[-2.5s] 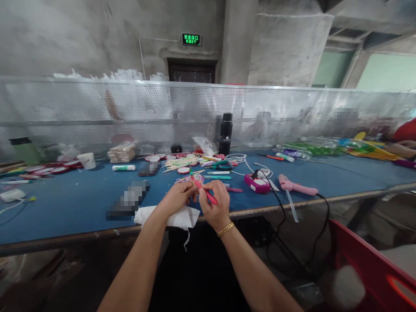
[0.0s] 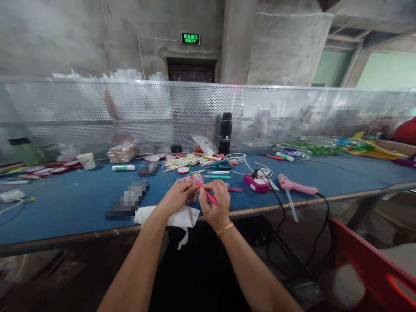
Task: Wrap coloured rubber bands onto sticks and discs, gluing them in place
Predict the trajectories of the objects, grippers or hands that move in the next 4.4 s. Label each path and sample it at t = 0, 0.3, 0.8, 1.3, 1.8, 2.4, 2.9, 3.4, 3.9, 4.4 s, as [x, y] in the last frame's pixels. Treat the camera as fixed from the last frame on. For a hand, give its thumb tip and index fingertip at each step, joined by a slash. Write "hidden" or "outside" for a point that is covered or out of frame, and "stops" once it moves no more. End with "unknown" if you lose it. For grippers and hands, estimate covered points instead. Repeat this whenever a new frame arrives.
pink marker pen: [206, 192] [209, 183] [210, 184] [209, 186] [209, 188] [207, 193] stops
right hand: [203, 189]/[203, 191] [202, 184]/[199, 181] [203, 184]/[201, 181] [206, 184]/[204, 178] [206, 185]/[203, 181] [204, 189]/[203, 191] [205, 189]/[204, 190] [204, 190]/[203, 190] stops

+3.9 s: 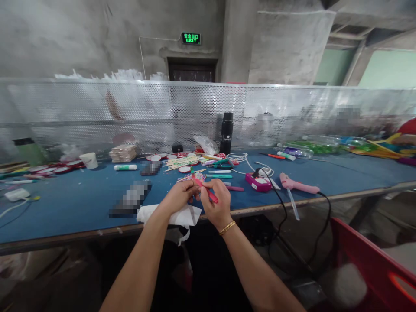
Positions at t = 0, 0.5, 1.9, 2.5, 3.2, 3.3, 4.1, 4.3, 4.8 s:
pink marker pen: [207, 192] [207, 192] [207, 191] [207, 191] [208, 191] [210, 189] [212, 183] [213, 183] [216, 184]
right hand: [203, 189]/[203, 189] [204, 189]/[202, 188] [204, 189]/[203, 189] [205, 189]/[203, 189] [206, 188]/[204, 189] [207, 187]/[206, 188] [202, 185]/[204, 180] [203, 185]/[205, 180] [209, 182]/[206, 177]

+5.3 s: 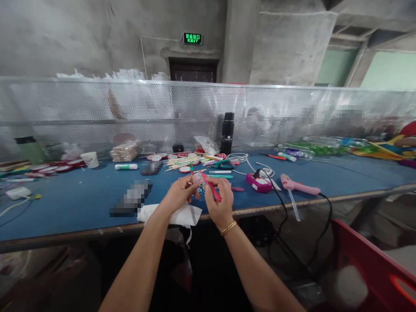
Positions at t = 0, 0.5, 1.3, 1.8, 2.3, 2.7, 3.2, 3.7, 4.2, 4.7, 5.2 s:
right hand: [208, 186]/[206, 182] [205, 188]/[203, 188] [204, 189]/[202, 188] [204, 189]/[202, 188] [205, 188]/[203, 188] [205, 188]/[203, 188] [205, 188]/[203, 188] [205, 188]/[202, 188] [203, 189]/[201, 190] [206, 185]/[202, 181] [201, 185]/[200, 181]

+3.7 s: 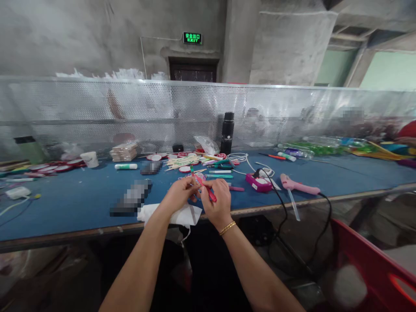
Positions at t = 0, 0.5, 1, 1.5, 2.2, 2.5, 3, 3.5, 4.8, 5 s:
pink marker pen: [207, 191] [206, 191] [210, 184] [210, 182] [209, 183] [210, 183] [210, 183] [210, 183] [208, 190] [207, 191]

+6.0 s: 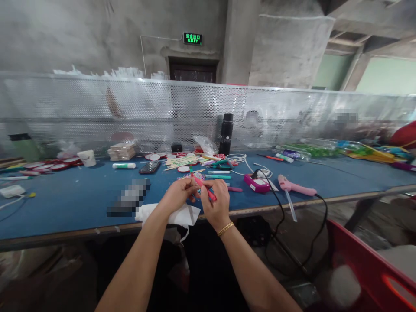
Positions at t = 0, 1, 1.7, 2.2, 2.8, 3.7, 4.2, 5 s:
pink marker pen: [205, 189] [210, 181] [206, 179] [203, 176] [203, 177] [208, 174] [212, 177] [211, 185]
left hand: [202, 186]/[198, 191] [199, 190]/[198, 196] [194, 191]/[198, 196] [192, 188]/[197, 191] [191, 189]/[196, 192] [194, 183]/[196, 192] stops
right hand: [204, 187]/[202, 188] [199, 186]/[201, 178] [196, 185]/[195, 177] [193, 183]/[193, 175] [192, 184]/[193, 176] [202, 177]/[201, 171] [208, 176]/[205, 171] [208, 182]/[207, 185]

